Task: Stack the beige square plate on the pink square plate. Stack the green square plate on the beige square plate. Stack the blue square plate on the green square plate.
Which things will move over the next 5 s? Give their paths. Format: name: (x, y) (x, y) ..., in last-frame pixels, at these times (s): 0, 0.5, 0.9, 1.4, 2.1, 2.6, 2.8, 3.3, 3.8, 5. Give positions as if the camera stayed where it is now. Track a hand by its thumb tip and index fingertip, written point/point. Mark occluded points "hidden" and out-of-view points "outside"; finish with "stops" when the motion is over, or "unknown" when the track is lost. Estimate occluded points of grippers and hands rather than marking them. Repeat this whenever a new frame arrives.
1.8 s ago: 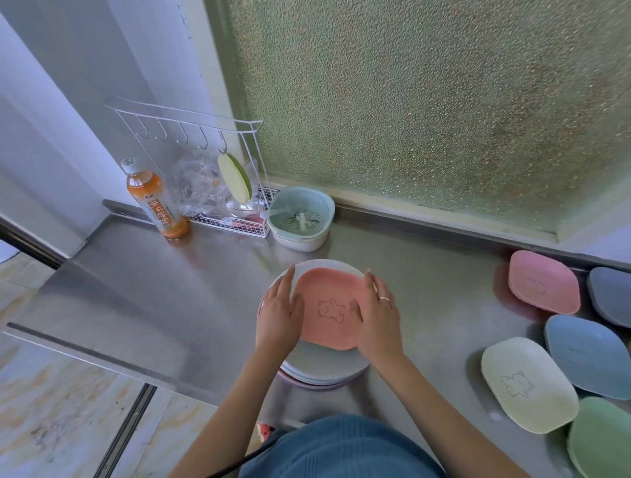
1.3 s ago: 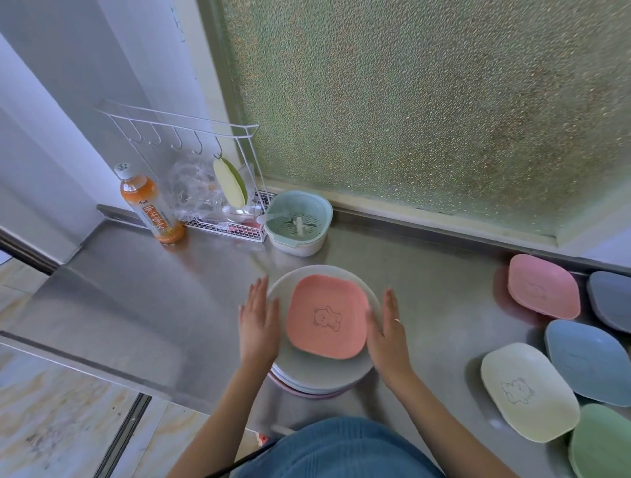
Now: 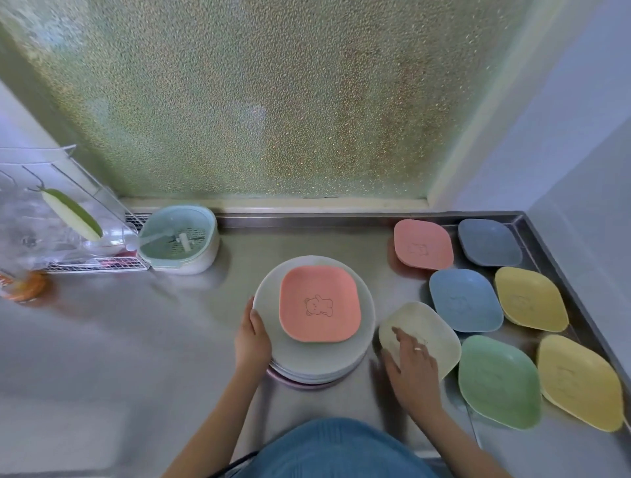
beige square plate: (421, 338) (401, 291) (322, 303) (319, 302) (374, 311) (374, 311) (374, 311) hidden hidden hidden
green square plate: (499, 381) (499, 381) (499, 381) (499, 381) (496, 375) (440, 326) (414, 298) (366, 302) (366, 304) hidden
blue square plate: (465, 300) (465, 300) (465, 300) (465, 300) (465, 300) (465, 300) (465, 300) (465, 300) (459, 299) (358, 299)
left hand: (253, 309)/(255, 296) (253, 310)/(255, 294) (255, 308)/(255, 293) (276, 292)/(279, 273) (276, 311)/(277, 301) (312, 309)/(311, 299) (313, 309)/(311, 298) (324, 286)/(316, 271) (328, 293)/(328, 280) (326, 295)/(328, 287)
right hand: (384, 352)/(393, 335) (391, 333)/(375, 316) (328, 336)/(312, 323) (338, 303)/(355, 272) (455, 383)/(457, 365) (451, 343)/(448, 331) (412, 331)/(399, 316) (364, 337)/(354, 327) (454, 336)/(446, 324) (368, 339)/(360, 338)

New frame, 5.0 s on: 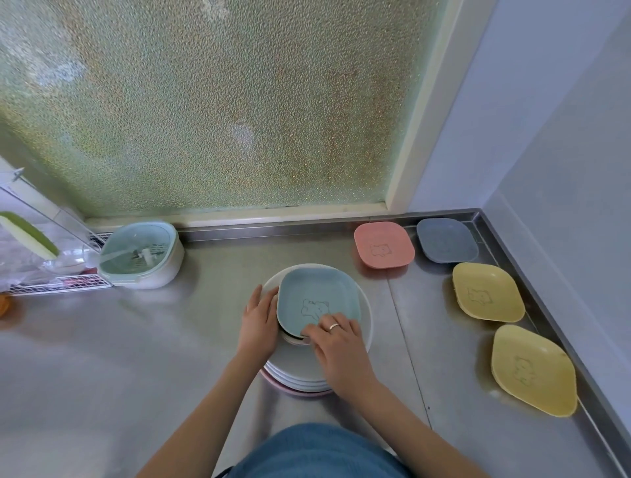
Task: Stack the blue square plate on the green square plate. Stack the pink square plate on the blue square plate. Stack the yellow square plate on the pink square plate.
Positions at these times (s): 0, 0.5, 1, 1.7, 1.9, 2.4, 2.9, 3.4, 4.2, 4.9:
pink square plate: (384, 245) (384, 245) (384, 245) (384, 245) (384, 245) (380, 238) (314, 262) (305, 263) (323, 261) (323, 261)
yellow square plate: (488, 292) (488, 292) (488, 292) (488, 292) (488, 292) (488, 292) (488, 292) (488, 292) (486, 291) (417, 283)
left hand: (274, 298)/(281, 291) (284, 277)/(286, 259) (260, 292)/(249, 277) (261, 276)/(265, 270) (262, 276)/(265, 268) (261, 275)/(265, 268) (261, 254)/(265, 249) (281, 272)/(279, 244) (263, 289)/(253, 271) (267, 293)/(255, 270)
right hand: (312, 337)/(306, 337) (334, 293)/(351, 269) (363, 301)/(373, 286) (357, 269)/(360, 258) (380, 258)/(382, 246) (381, 260)/(373, 261) (355, 285)/(344, 289) (349, 275)/(350, 260) (461, 314)/(470, 303) (430, 307)/(425, 300)

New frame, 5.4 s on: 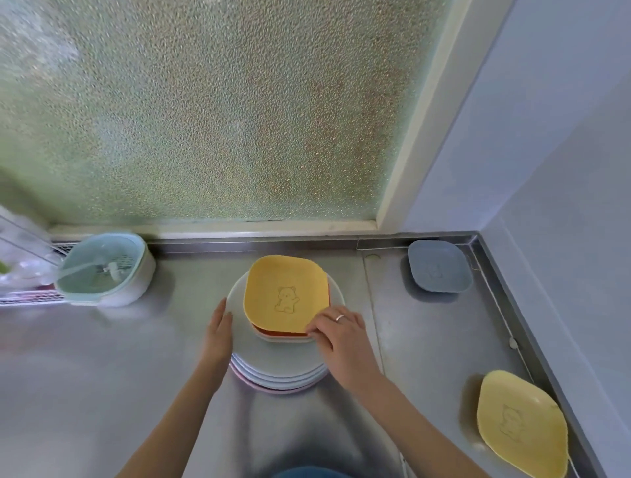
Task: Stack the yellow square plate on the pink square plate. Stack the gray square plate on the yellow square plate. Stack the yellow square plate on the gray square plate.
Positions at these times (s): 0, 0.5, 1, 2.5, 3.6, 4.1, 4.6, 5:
yellow square plate: (286, 294) (291, 301) (295, 325) (295, 325) (295, 325) (295, 325) hidden hidden
gray square plate: (440, 266) (440, 266) (439, 265) (293, 299) (294, 297) (294, 297) hidden hidden
yellow square plate: (522, 425) (522, 425) (522, 425) (522, 425) (495, 418) (370, 289) (292, 296) (294, 297)
left hand: (230, 310)/(229, 294) (257, 291)/(259, 261) (265, 289)/(260, 263) (256, 283)/(264, 261) (246, 324)/(245, 308) (244, 317)/(243, 299) (230, 293)/(233, 279) (260, 281)/(256, 259)
right hand: (311, 332)/(307, 333) (305, 298)/(314, 270) (406, 291)/(415, 280) (313, 296)/(333, 269) (447, 393)/(459, 361) (378, 325)/(368, 302) (320, 332)/(309, 330) (311, 287)/(321, 260)

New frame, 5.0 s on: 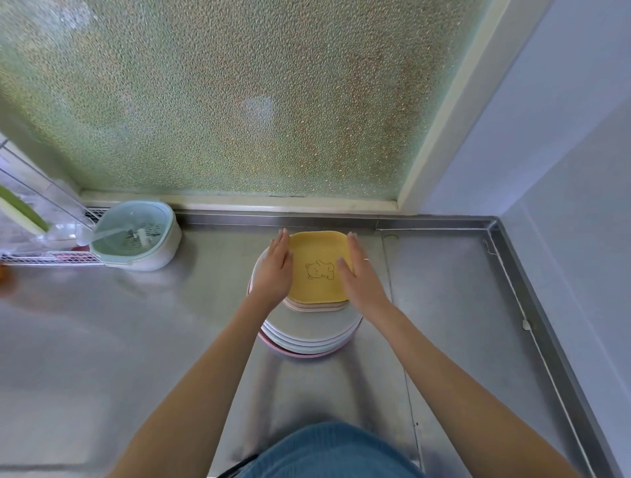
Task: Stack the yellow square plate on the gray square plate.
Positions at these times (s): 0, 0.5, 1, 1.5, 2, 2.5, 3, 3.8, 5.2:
yellow square plate: (319, 267) (319, 270) (321, 274) (316, 272) (238, 243) (231, 237) (231, 236) (228, 238) (226, 241)
stack of round plates: (307, 300) (307, 300) (310, 297) (297, 296) (222, 264) (207, 260) (195, 259) stops
left hand: (288, 250)/(284, 230) (255, 274)/(252, 259) (259, 290)/(248, 270) (260, 307)/(246, 293) (183, 273)/(175, 258) (174, 271)/(170, 253) (160, 273)/(144, 249) (178, 228)/(178, 216) (179, 217)/(191, 207)
right hand: (338, 257)/(348, 233) (375, 271)/(379, 260) (354, 285)/(362, 265) (343, 288)/(354, 269) (269, 259)/(282, 242) (264, 256)/(276, 237) (275, 243)/(281, 226) (256, 218)/(258, 218) (251, 217)/(250, 208)

